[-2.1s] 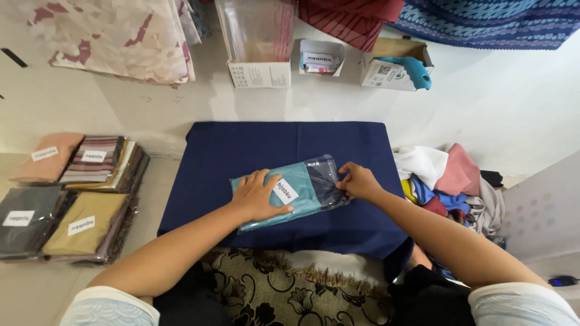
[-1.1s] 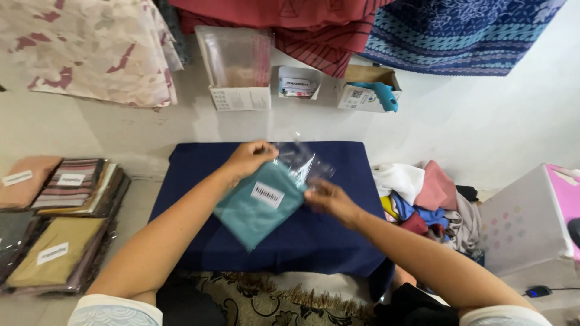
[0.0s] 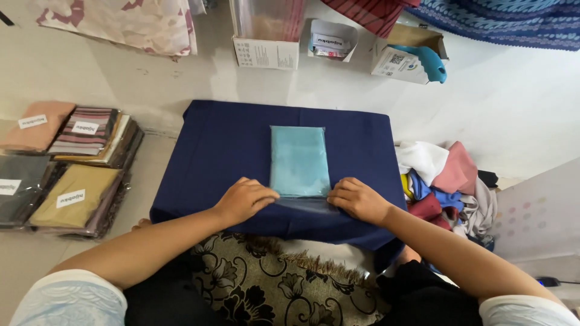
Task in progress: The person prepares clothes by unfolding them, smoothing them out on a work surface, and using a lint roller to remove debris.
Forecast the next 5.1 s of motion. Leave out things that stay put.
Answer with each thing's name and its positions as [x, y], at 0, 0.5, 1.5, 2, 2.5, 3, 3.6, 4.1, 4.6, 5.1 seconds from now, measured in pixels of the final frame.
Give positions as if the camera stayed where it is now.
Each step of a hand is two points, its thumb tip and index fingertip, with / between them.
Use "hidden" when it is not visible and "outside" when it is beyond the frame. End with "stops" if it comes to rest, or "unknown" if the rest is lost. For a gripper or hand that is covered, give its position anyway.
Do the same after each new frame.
teal cloth in clear plastic bag: [300, 165] [299, 162] [303, 160] [304, 158] [298, 153] [300, 151] [300, 154] stops
left hand: [272, 199]/[273, 197] [272, 191]/[271, 192] [310, 167]/[305, 145] [309, 158]/[297, 137] [299, 163]/[299, 137] [299, 164]/[300, 135] [297, 165]/[299, 136] stops
right hand: [333, 200]/[330, 199] [326, 192]/[329, 192] [327, 183]/[326, 189] [322, 164]/[325, 154] [286, 167]/[298, 137] [285, 163]/[301, 138] unknown

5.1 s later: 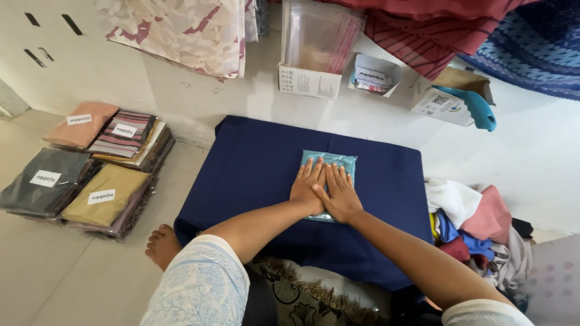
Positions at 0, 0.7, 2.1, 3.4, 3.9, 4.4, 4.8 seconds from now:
teal cloth in clear plastic bag: [326, 183] [329, 186] [335, 189] [340, 206] [340, 205] [344, 213] [329, 211]
left hand: [327, 191]/[327, 165] [327, 183]/[325, 163] [315, 217]/[311, 209] [336, 191]/[337, 170] [336, 193]/[336, 171] [333, 188]/[331, 167] [308, 189]/[304, 178]
right hand: [314, 185]/[329, 167] [329, 183]/[335, 165] [335, 233]/[332, 206] [343, 189]/[349, 168] [343, 189]/[347, 170] [351, 187]/[356, 167] [386, 189]/[388, 176]

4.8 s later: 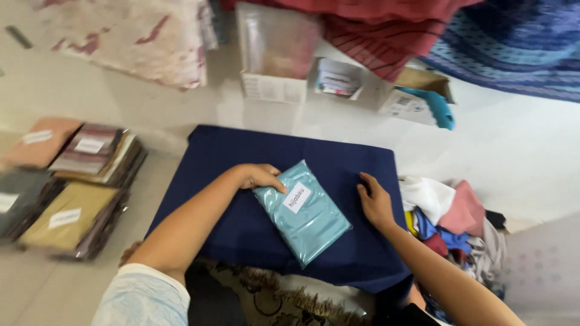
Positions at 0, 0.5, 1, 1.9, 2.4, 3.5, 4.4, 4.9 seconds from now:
teal cloth in clear plastic bag: [303, 213] [93, 167] [62, 222] [50, 216] stops
maroon patterned scarf: [436, 245] [436, 245] [436, 245] [436, 245] [436, 245] [438, 262] [328, 231] [317, 236]
left hand: [283, 192]/[280, 181] [73, 178]/[80, 175] [61, 237]/[60, 240] [47, 235]/[43, 252] [136, 151]/[104, 144] [278, 193]/[271, 170] [264, 217]/[264, 205] [246, 180]/[242, 184]
right hand: [359, 188]/[360, 175] [352, 184]/[353, 177] [357, 189]/[360, 181] [356, 189]/[360, 179] [420, 213]/[420, 200] [459, 266]/[453, 260] [404, 253]/[398, 246] [403, 239]/[397, 224]

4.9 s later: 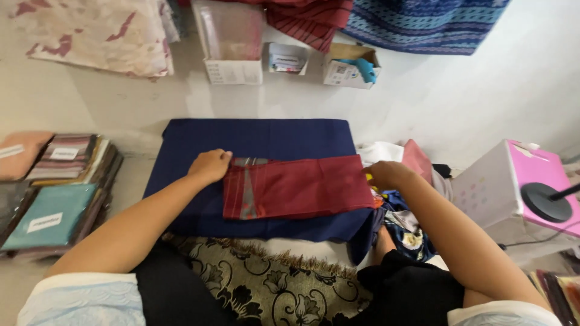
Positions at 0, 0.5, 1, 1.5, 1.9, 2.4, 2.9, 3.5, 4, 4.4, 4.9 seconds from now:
maroon patterned scarf: [297, 187] [292, 182] [295, 190] [303, 192] [296, 195] [300, 183] [289, 179] [291, 183] [286, 167] [282, 174] [273, 180]
left hand: [229, 154]/[226, 160] [223, 169]/[221, 168] [261, 172]/[257, 156] [274, 152]/[263, 164] [274, 161]/[266, 163] [264, 162]/[267, 161] [258, 170]/[256, 163] [253, 158]/[263, 156] [131, 110]/[139, 107] [71, 107]/[89, 102] [230, 198]/[234, 206]
right hand: [369, 186]/[363, 176] [333, 168]/[329, 159] [317, 174]/[314, 169] [258, 173]/[274, 167] [290, 159]/[286, 155] [302, 138]/[296, 124] [321, 143]/[320, 116] [395, 141]/[390, 131] [459, 136]/[465, 139] [468, 129]/[459, 129] [348, 169]/[346, 172]

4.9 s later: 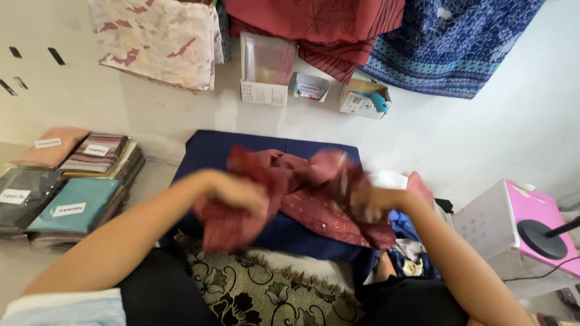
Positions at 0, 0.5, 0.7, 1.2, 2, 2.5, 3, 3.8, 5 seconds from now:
maroon patterned scarf: [295, 192] [289, 192] [290, 192] [287, 195] [304, 207] [290, 207] [281, 201] [258, 189] [274, 209]
left hand: [258, 201]/[259, 210] [248, 200]/[238, 204] [239, 203]/[243, 197] [270, 181]/[268, 175] [243, 174]/[226, 177] [201, 124]/[198, 121] [240, 131]/[243, 116] [172, 132]/[177, 129] [207, 185]/[195, 191]
right hand: [360, 194]/[357, 197] [346, 221]/[352, 220] [348, 217]/[346, 213] [313, 215]/[308, 199] [357, 228]/[360, 225] [367, 224]/[361, 225] [311, 185]/[300, 185] [311, 181]/[311, 183] [304, 182]/[313, 185]

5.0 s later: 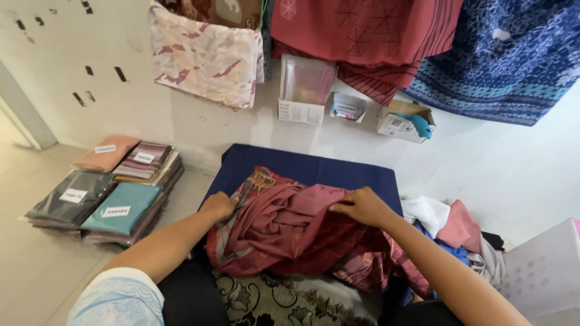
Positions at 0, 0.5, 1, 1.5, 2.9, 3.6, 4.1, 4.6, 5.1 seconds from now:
maroon patterned scarf: [299, 231] [303, 228] [320, 240] [320, 240] [323, 238] [321, 242] [328, 238] [327, 236] [316, 254]
left hand: [236, 198]/[224, 203] [279, 170]/[267, 168] [297, 235]/[295, 219] [319, 223]/[321, 210] [290, 176]/[296, 178] [310, 184]/[309, 185] [319, 203]/[319, 195] [255, 218]/[269, 206] [245, 199]/[258, 201]
right hand: [333, 209]/[342, 212] [331, 216]/[324, 213] [340, 226]/[331, 224] [340, 225]/[336, 225] [357, 204]/[357, 201] [333, 212]/[328, 206] [344, 185]/[345, 178] [398, 194]/[399, 192] [372, 248]/[370, 241]

